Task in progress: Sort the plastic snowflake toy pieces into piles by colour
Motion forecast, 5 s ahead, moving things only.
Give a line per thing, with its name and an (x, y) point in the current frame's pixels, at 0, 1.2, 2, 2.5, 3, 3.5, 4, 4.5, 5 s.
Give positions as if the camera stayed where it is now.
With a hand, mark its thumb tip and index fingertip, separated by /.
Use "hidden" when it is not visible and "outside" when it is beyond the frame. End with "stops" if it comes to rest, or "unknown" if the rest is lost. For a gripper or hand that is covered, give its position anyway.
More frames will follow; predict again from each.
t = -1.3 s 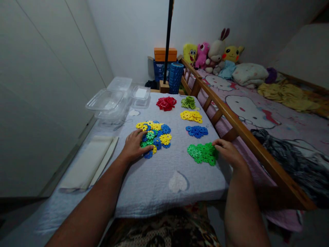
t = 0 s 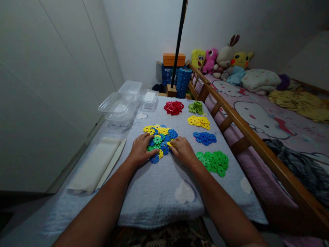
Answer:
yellow snowflake piece: hidden (174, 143) (174, 144) (181, 136) (203, 120) hidden hidden hidden hidden
left hand: (157, 149)/(154, 137) (155, 147)/(153, 136) (158, 156)/(155, 138) (157, 151)/(154, 137) (154, 145)/(153, 136) (156, 151)/(151, 135) (156, 154)/(152, 136) stops

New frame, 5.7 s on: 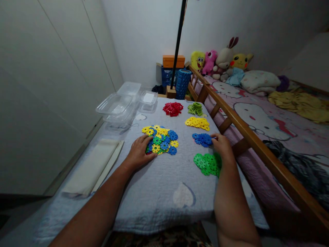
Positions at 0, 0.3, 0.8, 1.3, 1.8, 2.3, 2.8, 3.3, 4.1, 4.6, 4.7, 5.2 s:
blue snowflake piece: (172, 151) (172, 151) (172, 151) (172, 151) (174, 151) (196, 138) hidden hidden hidden hidden hidden hidden
blue snowflake piece: (173, 136) (173, 136) (173, 136) (173, 136) (173, 136) (173, 136) (173, 136) (173, 137) (196, 134) (209, 139) (208, 139) hidden
right hand: (213, 140)/(208, 138) (213, 141)/(210, 140) (207, 147)/(209, 145) (195, 142)/(196, 141) (174, 154)/(173, 147) (196, 141)/(195, 135) (187, 141)/(185, 134) (174, 143)/(170, 138) (200, 132)/(196, 131) (213, 138)/(210, 136) (213, 138)/(210, 136) (192, 136)/(190, 135)

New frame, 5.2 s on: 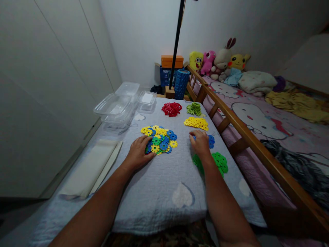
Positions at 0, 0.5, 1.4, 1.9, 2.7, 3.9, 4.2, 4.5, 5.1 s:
blue snowflake piece: (171, 134) (172, 136) (196, 136) (194, 138) hidden hidden hidden hidden hidden
yellow snowflake piece: (174, 144) (174, 144) (174, 144) (174, 144) (174, 144) (196, 121) (194, 122) hidden hidden
right hand: (191, 136)/(189, 135) (173, 143)/(171, 138) (199, 133)/(197, 132) (199, 135)/(197, 133) (175, 146)/(172, 143) (199, 121)/(198, 122) (198, 122)/(196, 121) (185, 126)/(184, 126) (164, 149)/(163, 147)

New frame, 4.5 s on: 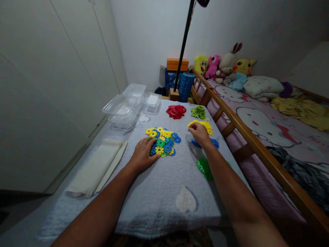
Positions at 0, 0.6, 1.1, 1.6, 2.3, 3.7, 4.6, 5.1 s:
blue snowflake piece: (168, 148) (167, 148) (167, 147) (198, 140) (205, 143) hidden hidden hidden
yellow snowflake piece: hidden hidden hidden (169, 151) (169, 151) (174, 143) hidden hidden
right hand: (190, 129)/(188, 129) (168, 152)/(167, 150) (168, 150)/(166, 150) (200, 137)/(196, 138) (209, 144)/(206, 145) (178, 143)/(175, 144) unknown

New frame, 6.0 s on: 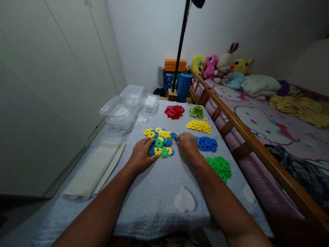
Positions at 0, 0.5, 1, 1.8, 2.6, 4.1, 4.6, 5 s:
blue snowflake piece: (176, 139) (198, 141) (197, 143) hidden hidden hidden hidden hidden
right hand: (180, 139)/(178, 141) (200, 138)/(197, 139) (200, 140)/(197, 140) (172, 147)/(171, 144) (174, 147)/(171, 142) (175, 146)/(168, 139) (177, 142)/(173, 138) (178, 139)/(176, 138)

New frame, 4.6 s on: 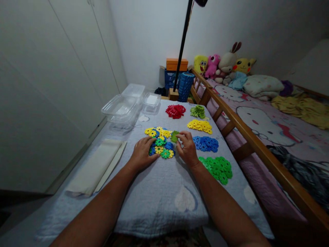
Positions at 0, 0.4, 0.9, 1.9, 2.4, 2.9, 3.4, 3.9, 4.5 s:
olive green plastic piece: (175, 137) (175, 137) (175, 140) (203, 115) (201, 112) (199, 113) hidden hidden hidden
left hand: (158, 154)/(157, 140) (159, 154)/(157, 140) (159, 154)/(157, 140) (158, 154)/(157, 140) (158, 154)/(158, 140) (158, 154)/(158, 140) (159, 154)/(158, 140) (162, 154)/(160, 140) (150, 137)/(151, 134)
right hand: (178, 141)/(174, 137) (179, 138)/(176, 138) (180, 137)/(180, 141) (203, 112)/(205, 111) (203, 110)/(205, 108) (202, 108)/(205, 107) (186, 132)/(185, 131) (169, 147)/(167, 139) (173, 148)/(170, 143)

